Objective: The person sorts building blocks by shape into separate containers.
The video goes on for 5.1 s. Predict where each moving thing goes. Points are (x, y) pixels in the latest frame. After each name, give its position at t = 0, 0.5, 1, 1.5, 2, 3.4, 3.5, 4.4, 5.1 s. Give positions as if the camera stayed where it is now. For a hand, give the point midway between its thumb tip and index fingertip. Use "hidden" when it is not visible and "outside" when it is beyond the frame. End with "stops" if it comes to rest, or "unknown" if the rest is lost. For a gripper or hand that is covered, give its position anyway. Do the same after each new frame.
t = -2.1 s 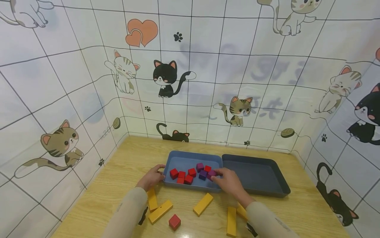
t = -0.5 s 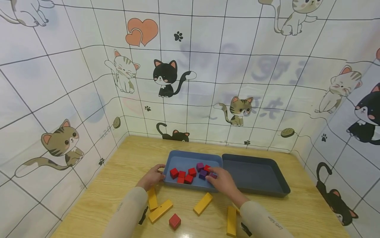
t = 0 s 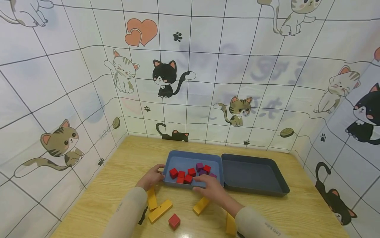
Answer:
red cube: (174, 221) (174, 221) (174, 221) (174, 222) (174, 221) (190, 188) (193, 184) (217, 164) (215, 171)
right hand: (195, 185) (182, 204) (176, 214) (176, 219) (177, 220) (193, 188) (196, 184) (219, 164) (227, 164)

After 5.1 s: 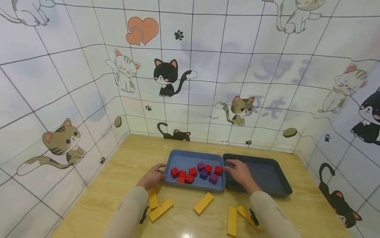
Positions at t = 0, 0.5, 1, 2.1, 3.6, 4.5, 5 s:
light blue tray: (195, 170) (195, 170) (195, 170) (186, 168) (159, 164) stops
dark gray tray: (256, 175) (256, 175) (256, 175) (247, 175) (216, 170) stops
left hand: (168, 171) (167, 171) (166, 170) (163, 165) (168, 172) (153, 191) (154, 194)
right hand: (229, 164) (251, 167) unknown

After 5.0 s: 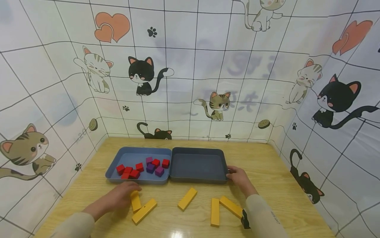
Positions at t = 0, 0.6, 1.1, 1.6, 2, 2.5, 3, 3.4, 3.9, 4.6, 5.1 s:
long yellow block: (135, 200) (134, 201) (132, 201) (137, 191) (151, 181) (166, 172) (179, 171) (182, 173) (184, 177) stops
left hand: (136, 195) (134, 199) (132, 202) (137, 193) (150, 184) (166, 174) (179, 173) (182, 174) (184, 173) (174, 175) (161, 181)

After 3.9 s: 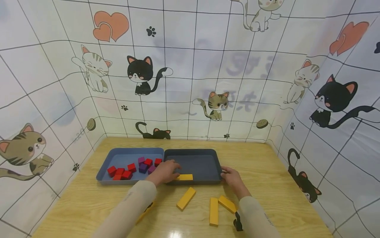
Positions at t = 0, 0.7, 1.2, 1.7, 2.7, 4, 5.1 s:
long yellow block: (145, 212) (145, 212) (145, 212) (145, 212) (144, 209) (146, 198) (164, 172)
left hand: (183, 173) (173, 174) (160, 181) (149, 194) (146, 213) (144, 201) (163, 175)

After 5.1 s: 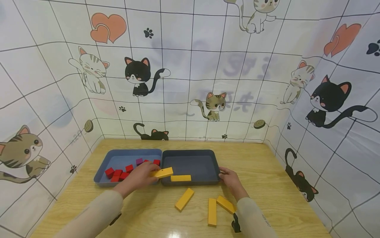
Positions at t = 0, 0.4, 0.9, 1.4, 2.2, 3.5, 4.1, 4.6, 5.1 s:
long yellow block: (162, 173) (168, 167) (176, 164) (179, 166) (181, 172) stops
left hand: (161, 176) (168, 170) (175, 166) (181, 168) (181, 168) (182, 191) (184, 196) (186, 199) (185, 202)

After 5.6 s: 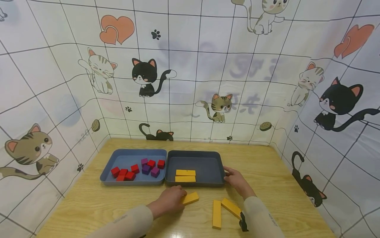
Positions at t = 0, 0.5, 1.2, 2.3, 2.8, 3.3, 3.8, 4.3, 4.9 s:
long yellow block: (188, 199) (188, 200) (190, 192) (186, 162) (186, 166) stops
left hand: (186, 202) (186, 201) (188, 193) (185, 163) (187, 162) (197, 170) (209, 189) (217, 204) (222, 214)

